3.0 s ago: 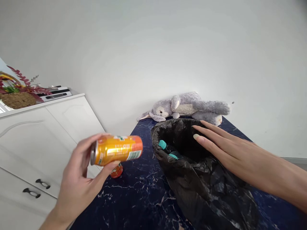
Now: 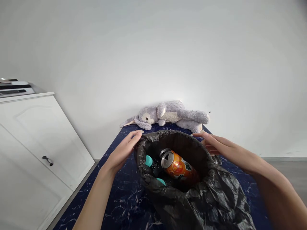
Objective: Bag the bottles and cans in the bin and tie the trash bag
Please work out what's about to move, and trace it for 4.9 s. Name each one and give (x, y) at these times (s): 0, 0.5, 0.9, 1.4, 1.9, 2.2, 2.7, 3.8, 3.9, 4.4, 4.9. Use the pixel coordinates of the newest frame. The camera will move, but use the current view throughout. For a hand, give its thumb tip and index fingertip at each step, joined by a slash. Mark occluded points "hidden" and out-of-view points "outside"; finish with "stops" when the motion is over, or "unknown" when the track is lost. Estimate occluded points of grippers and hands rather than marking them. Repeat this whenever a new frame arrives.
black trash bag: (189, 185) (181, 187) (165, 184) (163, 179) (177, 162) (173, 155) (176, 161) (168, 154) (168, 154) (165, 152) (174, 175)
right hand: (200, 132)/(190, 137) (197, 139)/(191, 137) (190, 138)/(184, 139) (203, 130)/(198, 122) (241, 119)/(239, 124) (243, 122)/(246, 117) (221, 162)/(220, 124) (202, 144)/(195, 149) (196, 139)/(191, 143) (223, 122)/(219, 123) (215, 140)/(196, 152)

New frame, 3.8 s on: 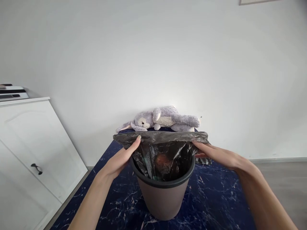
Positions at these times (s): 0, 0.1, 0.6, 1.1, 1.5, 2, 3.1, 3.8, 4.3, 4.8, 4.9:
black trash bag: (162, 153) (162, 153) (158, 148) (163, 163) (158, 170) (151, 170) (159, 179) (172, 178) (179, 178) (169, 185) (167, 184)
left hand: (142, 141)/(146, 142) (142, 138)/(146, 146) (127, 132)/(127, 126) (134, 141)/(136, 165) (178, 191)/(170, 159) (154, 154)/(150, 159) (174, 199)/(182, 209) unknown
right hand: (190, 143)/(186, 148) (186, 139)/(182, 143) (203, 123)/(200, 123) (193, 134)/(181, 145) (174, 169)/(172, 185) (162, 166)/(161, 146) (161, 164)/(173, 186) unknown

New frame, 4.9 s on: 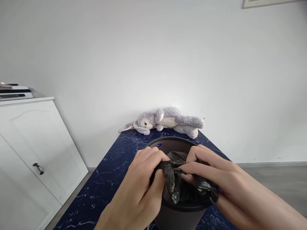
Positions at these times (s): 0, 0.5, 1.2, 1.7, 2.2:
black trash bag: (178, 180) (184, 175) (177, 173) (170, 170) (169, 173)
left hand: (165, 162)/(168, 182) (171, 166)/(179, 195) (172, 154)/(177, 168) (158, 141)/(157, 150) (150, 138)/(145, 150)
right hand: (205, 178)/(181, 185) (203, 164)/(176, 149) (194, 168)/(163, 143) (196, 170)/(168, 163) (200, 168)/(179, 166)

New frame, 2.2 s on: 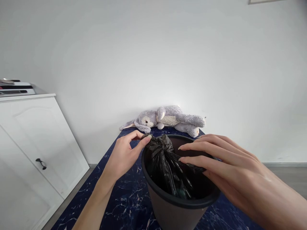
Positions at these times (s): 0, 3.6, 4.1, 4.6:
black trash bag: (170, 169) hidden (258, 225) (258, 225)
brown waste bin with dark rim: (179, 203) (160, 172) (159, 171) (157, 171)
left hand: (151, 135)/(146, 147) (140, 150)/(157, 141) (142, 149)/(159, 141) (141, 150)/(159, 144)

